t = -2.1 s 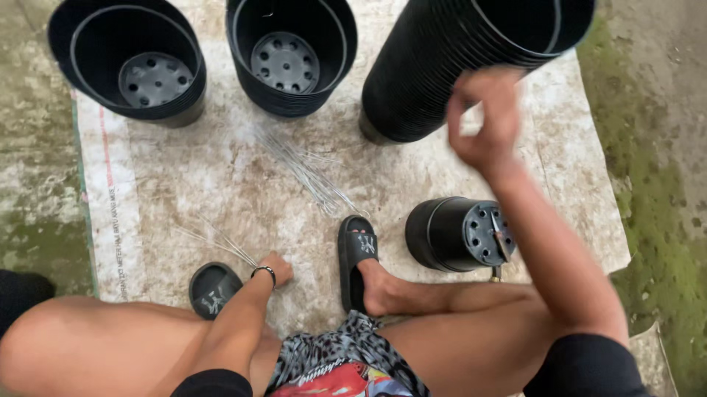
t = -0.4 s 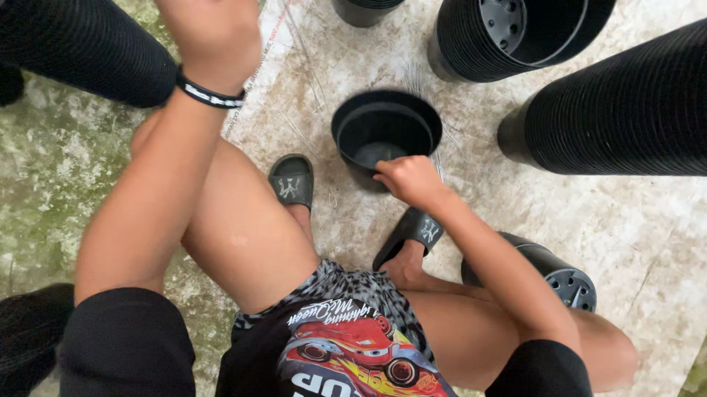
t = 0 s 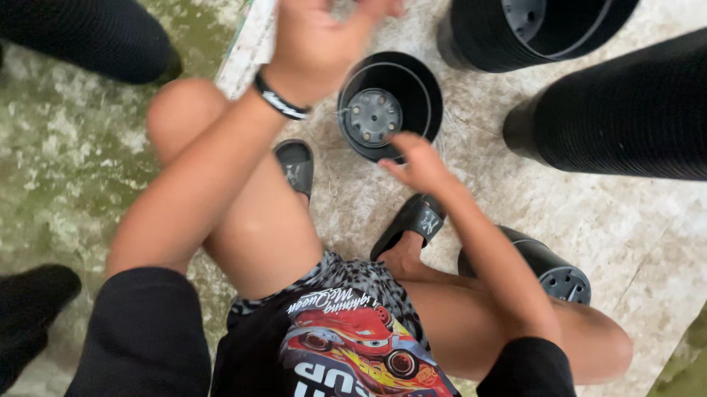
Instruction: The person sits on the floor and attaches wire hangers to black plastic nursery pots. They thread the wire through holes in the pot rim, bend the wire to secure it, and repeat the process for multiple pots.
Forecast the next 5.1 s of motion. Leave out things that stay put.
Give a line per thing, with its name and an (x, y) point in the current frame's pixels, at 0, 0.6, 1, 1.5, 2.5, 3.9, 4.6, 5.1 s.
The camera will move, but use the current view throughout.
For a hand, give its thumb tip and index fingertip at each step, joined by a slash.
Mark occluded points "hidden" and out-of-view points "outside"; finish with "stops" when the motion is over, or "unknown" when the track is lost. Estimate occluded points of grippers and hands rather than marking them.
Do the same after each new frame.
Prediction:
hooked three-strand wire hanger: hidden (510, 98) (514, 72) (458, 59) (471, 90) (458, 82) (458, 81) (455, 77)
left hand: outside/(391, 3) (593, 29)/outside (544, 38)/(543, 37) (461, 35)/(456, 37) (453, 93)/(451, 92) (450, 98)/(452, 77) (451, 86)/(451, 69) (452, 80)/(447, 77)
right hand: (379, 163)/(386, 135) (565, 67)/(554, 71) (540, 55)/(539, 51) (463, 49)/(462, 49) (476, 83)/(478, 86) (462, 83)/(459, 85) (459, 91)/(463, 91) (456, 88)/(460, 87)

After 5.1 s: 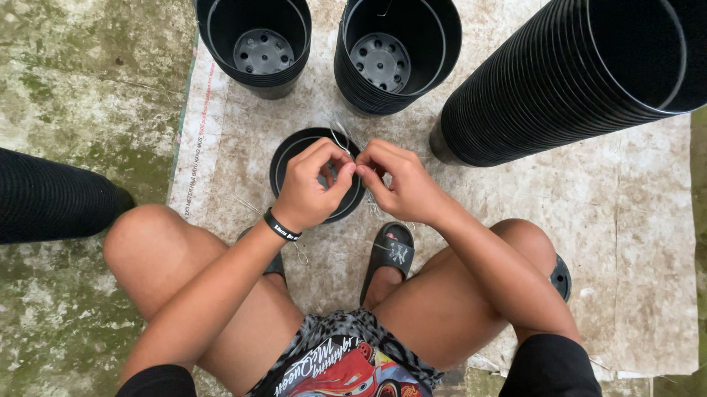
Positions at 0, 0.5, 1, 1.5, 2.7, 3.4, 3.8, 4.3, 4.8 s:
hooked three-strand wire hanger: (353, 162) (357, 160) (354, 165) (355, 163) (370, 164) (416, 135) (440, 123) (442, 110) (390, 116)
left hand: (352, 166)/(347, 164) (352, 163)/(348, 154) (353, 169)/(347, 166) (348, 162)/(345, 157) (365, 168)/(364, 163) (296, 137)/(308, 161) (312, 164)/(309, 192) (325, 157)/(309, 154) (335, 142)/(339, 125)
right hand: (358, 171)/(361, 169) (362, 165)/(365, 171) (359, 173)/(361, 173) (358, 169)/(362, 171) (367, 148)/(369, 153) (462, 102)/(464, 106) (511, 82)/(509, 92) (496, 80)/(494, 90) (421, 106)/(421, 111)

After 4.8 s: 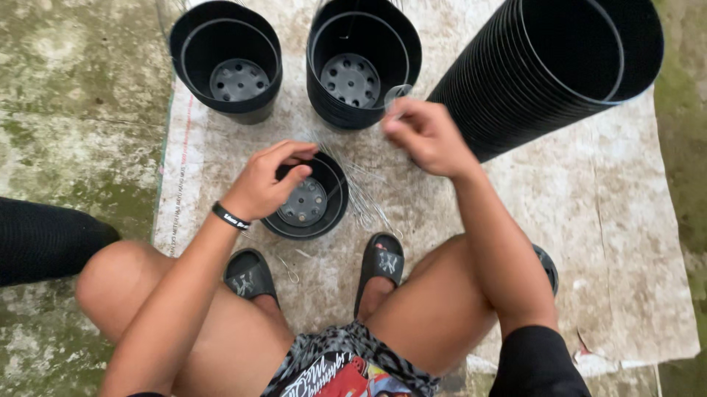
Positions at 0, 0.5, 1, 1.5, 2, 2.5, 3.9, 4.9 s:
black plastic nursery pot: (304, 195) (304, 195) (304, 195) (304, 195) (304, 195) (304, 195) (304, 195) (308, 210)
hooked three-strand wire hanger: (359, 138) (298, 140) (290, 148) (283, 154) (291, 140) (365, 96) (317, 117) (274, 113)
left hand: (308, 168)/(310, 151) (268, 119)/(269, 117) (239, 110)/(239, 103) (234, 110)/(239, 120) (236, 114)/(246, 115) (282, 162)/(276, 136) (271, 180)/(272, 178) (270, 177)/(269, 179)
right hand: (387, 125)/(389, 130) (349, 175)/(344, 184) (369, 224)/(373, 224) (362, 234)/(374, 234) (375, 199)/(375, 198) (405, 170)/(401, 171) (377, 179)/(374, 180) (349, 164)/(345, 165)

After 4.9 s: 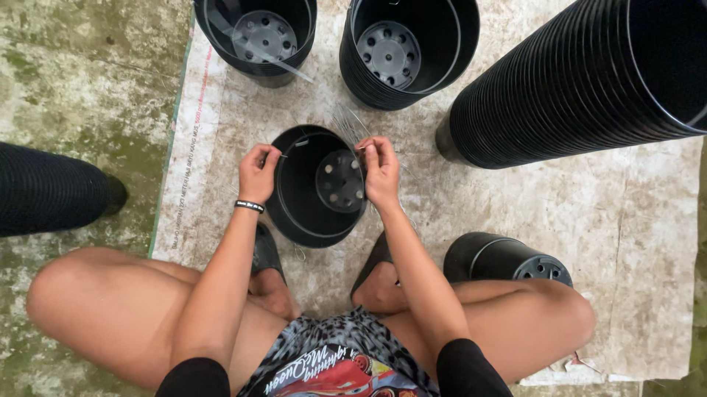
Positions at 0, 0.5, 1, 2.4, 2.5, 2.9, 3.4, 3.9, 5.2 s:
black plastic nursery pot: (318, 185) (323, 183) (315, 183) (335, 194) (335, 193) (336, 193) (336, 193) (336, 193) (342, 162)
hooked three-strand wire hanger: (293, 75) (210, 117) (237, 115) (354, 131) (355, 134) (357, 137) (352, 125) (354, 152) (322, 86)
left hand: (281, 143)/(280, 146) (272, 132)/(273, 134) (274, 133)/(274, 135) (304, 161)/(302, 162) (305, 161)/(303, 161) (306, 162)/(304, 163) (306, 162)/(303, 164) (305, 161)/(303, 161) (300, 153)/(300, 150)
right hand: (366, 141)/(361, 141) (368, 150)/(362, 150) (364, 146)/(359, 147) (367, 161)/(368, 150) (368, 164)/(373, 146) (363, 165)/(372, 153) (363, 162)/(371, 158) (363, 157)/(373, 159) (325, 190)/(323, 177)

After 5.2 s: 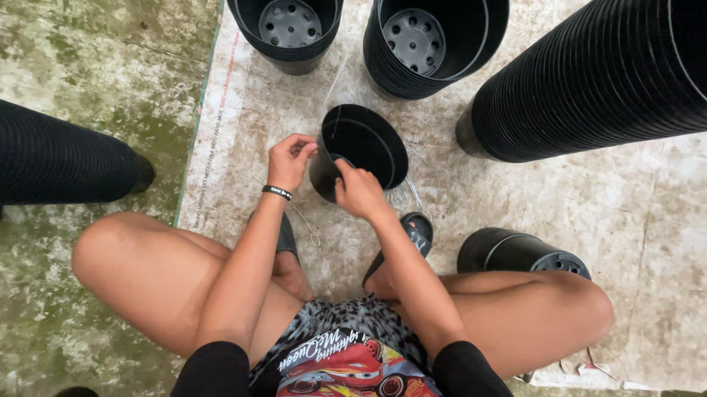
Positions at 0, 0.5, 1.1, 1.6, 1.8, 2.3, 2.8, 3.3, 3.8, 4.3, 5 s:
black plastic nursery pot: (357, 152) (356, 152) (356, 153) (355, 153) (354, 153) (353, 153) (350, 141) (342, 134) (339, 144) stops
hooked three-strand wire hanger: (340, 75) (338, 73) (340, 73) (339, 75) (337, 75) (345, 74) (311, 65) (319, 89) (303, 132) (302, 134) (302, 145)
left hand: (316, 142)/(315, 139) (325, 150)/(324, 146) (323, 147)/(322, 144) (320, 148)/(320, 145) (320, 148)/(320, 145) (318, 148)/(314, 148) (311, 151)/(309, 139) (323, 188)/(323, 175) (324, 196)/(323, 189) stops
right hand: (338, 180)/(337, 167) (345, 175)/(344, 161) (342, 176)/(342, 163) (342, 175)/(341, 163) (341, 175)/(341, 160) (332, 177)/(332, 166) (329, 177)/(326, 163) (352, 187)/(339, 181) (348, 198)/(340, 195) (336, 197)/(333, 189) (335, 204)/(335, 195)

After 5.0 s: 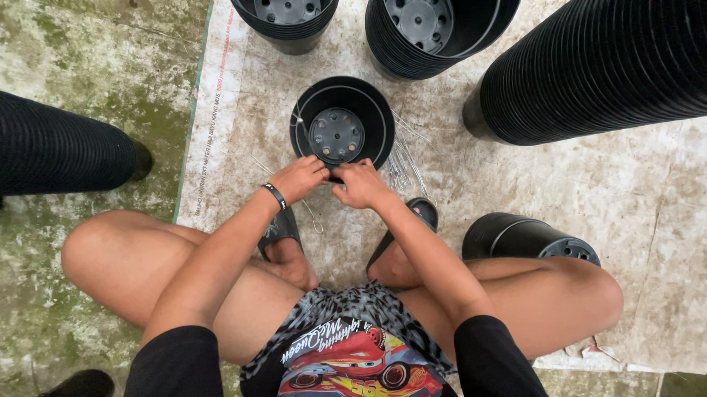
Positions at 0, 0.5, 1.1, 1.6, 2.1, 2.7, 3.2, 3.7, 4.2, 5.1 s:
black plastic nursery pot: (341, 127) (342, 122) (340, 123) (336, 121) (332, 120) (332, 118) (334, 118) (338, 157) (342, 170) (339, 171)
hooked three-strand wire hanger: (300, 128) (297, 124) (297, 132) (294, 142) (291, 143) (290, 142) (287, 132) (297, 75) (307, 77) (318, 73)
left hand: (325, 182)/(326, 175) (324, 179)/(324, 171) (323, 177)/(324, 169) (323, 177)/(321, 162) (328, 177)/(329, 157) (330, 175)/(329, 170) (335, 171)/(332, 168) (341, 169)/(335, 165) (348, 169)/(343, 162) (346, 166)/(341, 163)
right hand: (336, 189)/(336, 179) (320, 165)/(322, 166) (325, 164)/(326, 164) (328, 167)/(329, 164) (342, 179)/(335, 172) (339, 175)/(333, 172) (343, 172)/(337, 170) (348, 173)/(346, 166) (343, 152)/(347, 153) (344, 144)/(345, 149)

